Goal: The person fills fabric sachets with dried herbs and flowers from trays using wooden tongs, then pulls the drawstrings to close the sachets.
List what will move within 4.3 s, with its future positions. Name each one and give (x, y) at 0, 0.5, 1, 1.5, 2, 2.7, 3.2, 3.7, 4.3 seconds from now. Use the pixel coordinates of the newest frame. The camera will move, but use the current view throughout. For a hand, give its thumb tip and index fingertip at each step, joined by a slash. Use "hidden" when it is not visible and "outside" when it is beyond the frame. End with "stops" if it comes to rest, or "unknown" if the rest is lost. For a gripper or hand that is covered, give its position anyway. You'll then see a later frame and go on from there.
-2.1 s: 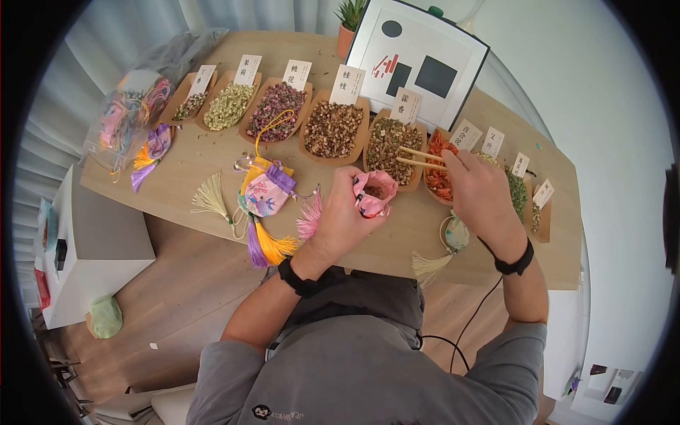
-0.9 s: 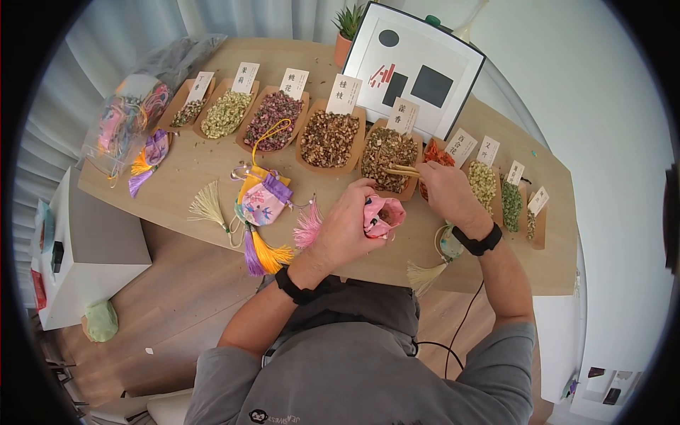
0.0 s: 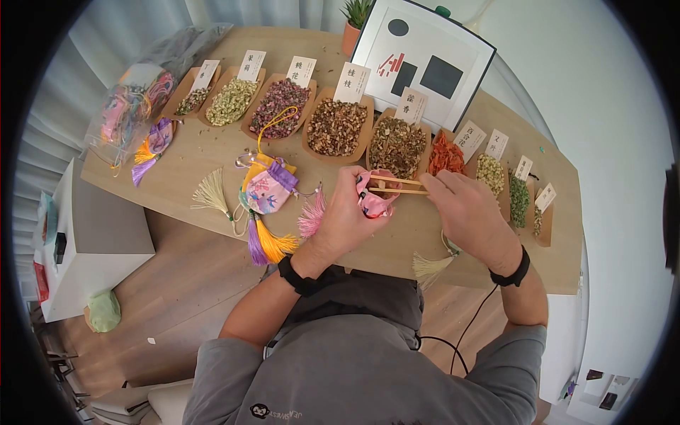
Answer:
pink fabric sachet with pink tassel: (375, 194) (388, 205) (390, 207) (390, 207) (391, 207) (385, 202) (378, 197) (392, 209) (392, 211)
wooden tongs: (401, 186) (406, 179) (408, 158) (421, 156) (408, 168) (415, 164) (409, 182) (417, 170) (418, 158)
left hand: (386, 209)/(367, 175) (388, 221)/(378, 183) (388, 225)/(380, 184) (391, 225)/(380, 183) (390, 226)/(380, 183) (388, 219)/(375, 180) (386, 209)/(370, 179) (390, 228)/(384, 186) (391, 228)/(385, 186)
right hand: (440, 200)/(428, 180) (435, 191)/(429, 176) (432, 179)/(430, 167) (443, 169)/(445, 169) (433, 183)/(430, 172) (435, 176)/(436, 171) (436, 199)/(433, 182) (441, 182)/(436, 171) (446, 173)/(437, 160)

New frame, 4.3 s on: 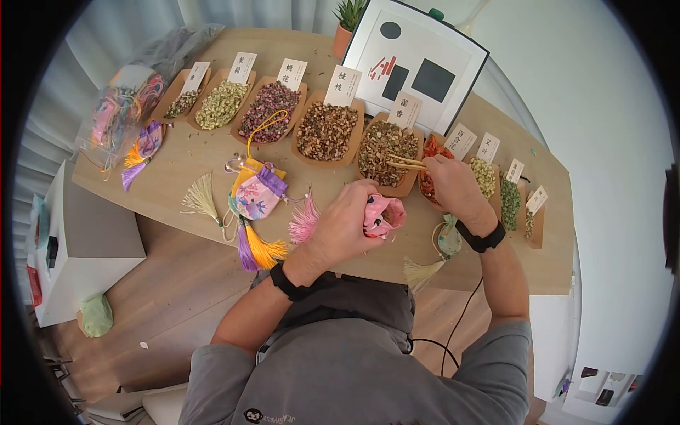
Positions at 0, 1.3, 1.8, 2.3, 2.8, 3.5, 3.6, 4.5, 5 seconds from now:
pink fabric sachet with pink tassel: (382, 216) (383, 216) (383, 216) (383, 216) (376, 206) (368, 209) (370, 218) (402, 214) (403, 230)
wooden tongs: (409, 163) (413, 167) (410, 167) (406, 169) (415, 169) (428, 160) (427, 164) (438, 174) (438, 174)
left hand: (382, 233)/(376, 191) (381, 233)/(375, 191) (382, 234)/(375, 192) (382, 234)/(375, 194) (376, 223)/(365, 184) (380, 222)/(361, 184) (378, 226)/(361, 192) (401, 264)/(376, 189) (345, 212)/(342, 206)
right hand: (437, 177)/(428, 164) (439, 181)/(433, 169) (431, 177)/(431, 173) (425, 181)/(426, 177) (441, 185)/(438, 174) (451, 174)/(449, 160) (447, 176)/(446, 166) (423, 234)/(432, 223) (453, 251)/(466, 254)

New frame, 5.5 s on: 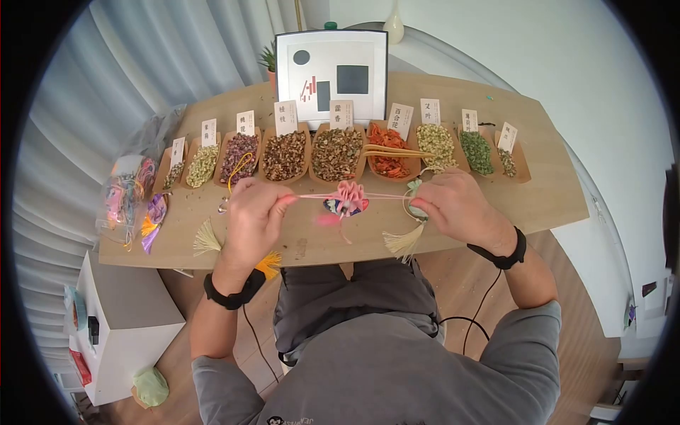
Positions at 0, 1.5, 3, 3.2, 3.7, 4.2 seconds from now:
pink fabric sachet with pink tassel: (346, 200) (387, 198) stops
purple and pink fabric sachet with purple tassel: (246, 220) (246, 220) (250, 219) (251, 220) (283, 192) (321, 183)
left hand: (287, 190)/(285, 192) (368, 244)/(372, 231) (251, 230)/(235, 209) (256, 229)/(241, 211) (283, 202)/(267, 192) (319, 199)/(298, 178)
right hand: (414, 202)/(425, 204) (394, 205)/(393, 183) (384, 129)/(384, 116) (390, 131)/(395, 121) (349, 181)/(333, 147) (338, 183)/(328, 163)

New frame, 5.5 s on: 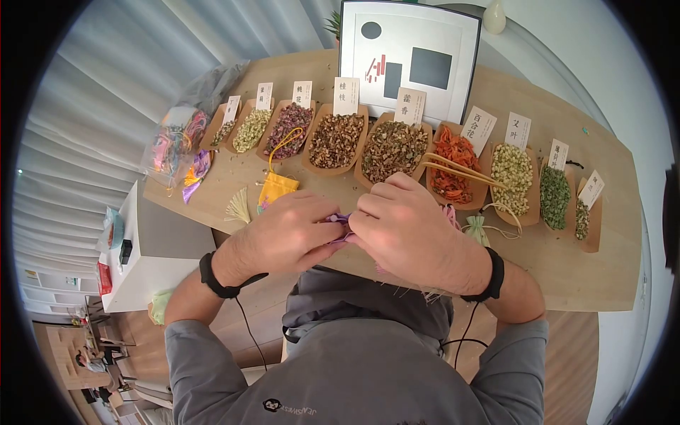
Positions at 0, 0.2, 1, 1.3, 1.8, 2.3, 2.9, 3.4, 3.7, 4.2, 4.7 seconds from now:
purple and pink fabric sachet with purple tassel: (339, 227) (335, 220) (359, 222) (344, 205) (331, 227) (338, 228) (345, 231) (347, 222) (340, 216) (341, 203) (319, 189)
left hand: (333, 244)/(333, 234) (321, 233)/(310, 223) (334, 234)/(346, 226) (341, 223)/(336, 213) (345, 256)/(352, 163) (357, 266)/(367, 201) (372, 277)/(390, 207) (378, 264)/(386, 204) (364, 255)/(370, 198) (352, 236)/(350, 192) (333, 207)/(311, 165)
right hand: (356, 244)/(365, 230) (356, 240)/(370, 229) (374, 213)/(358, 195) (366, 232)/(364, 221) (363, 247)/(353, 235) (363, 250)/(359, 238) (365, 253)/(362, 234) (371, 242)/(367, 225) (370, 239)/(362, 226) (393, 193)/(388, 185) (467, 155)/(467, 156)

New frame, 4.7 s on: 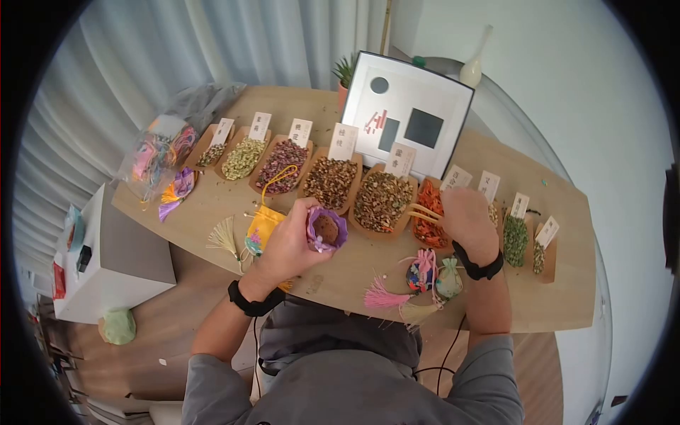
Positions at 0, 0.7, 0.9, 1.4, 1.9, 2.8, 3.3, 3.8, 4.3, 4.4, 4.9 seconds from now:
wooden tongs: (428, 215) (433, 210) (429, 187) (299, 183) (251, 204) (301, 156) (298, 155) (289, 167) (290, 166) (292, 164) (269, 165)
purple and pink fabric sachet with purple tassel: (326, 229) (291, 254) (273, 244) (199, 225) (263, 268) (246, 211) (258, 210) (263, 214) (249, 199) (248, 196) (256, 184)
left hand: (331, 246)/(316, 205) (308, 267)/(283, 224) (292, 255)/(266, 222) (223, 232)/(200, 211) (264, 281)/(253, 241) (251, 229)/(238, 200) (264, 224)/(248, 188) (265, 230)/(253, 197) (257, 213)/(239, 190) (256, 208)/(238, 187) (266, 197)/(246, 172)
right hand: (448, 207)/(448, 208) (453, 218)/(452, 215) (447, 207)/(448, 199) (315, 187)/(311, 178) (258, 213)/(265, 209) (309, 165)/(313, 157) (314, 157)/(319, 157) (304, 169)/(310, 166) (309, 169)/(311, 166) (307, 166)/(311, 164) (290, 163)/(289, 153)

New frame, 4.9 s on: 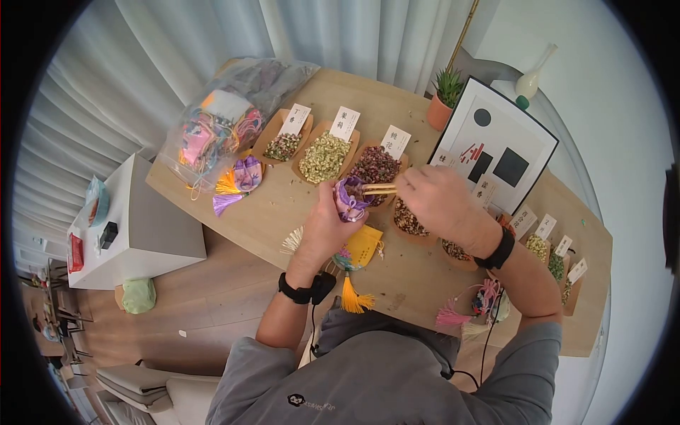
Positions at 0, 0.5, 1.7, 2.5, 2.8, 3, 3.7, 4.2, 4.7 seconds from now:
wooden tongs: (380, 189) (395, 182) (395, 172) (404, 162) (397, 174) (391, 184) (387, 186) (392, 176) (379, 182)
purple and pink fabric sachet with purple tassel: (352, 199) (353, 209) (347, 202) (353, 208) (359, 216) (360, 216) (355, 210) (353, 206) (354, 198)
left hand: (362, 215)/(340, 183) (360, 222)/(341, 192) (359, 218)/(337, 187) (361, 224)/(342, 192) (364, 232)/(351, 201) (366, 234)/(351, 202) unknown
right hand: (408, 196)/(409, 185) (424, 187)/(423, 179) (410, 180)/(421, 179) (428, 173)/(428, 169) (422, 186)/(424, 185) (414, 194)/(415, 191) (411, 197)/(408, 192) (416, 186)/(414, 181) (401, 188)/(410, 184)

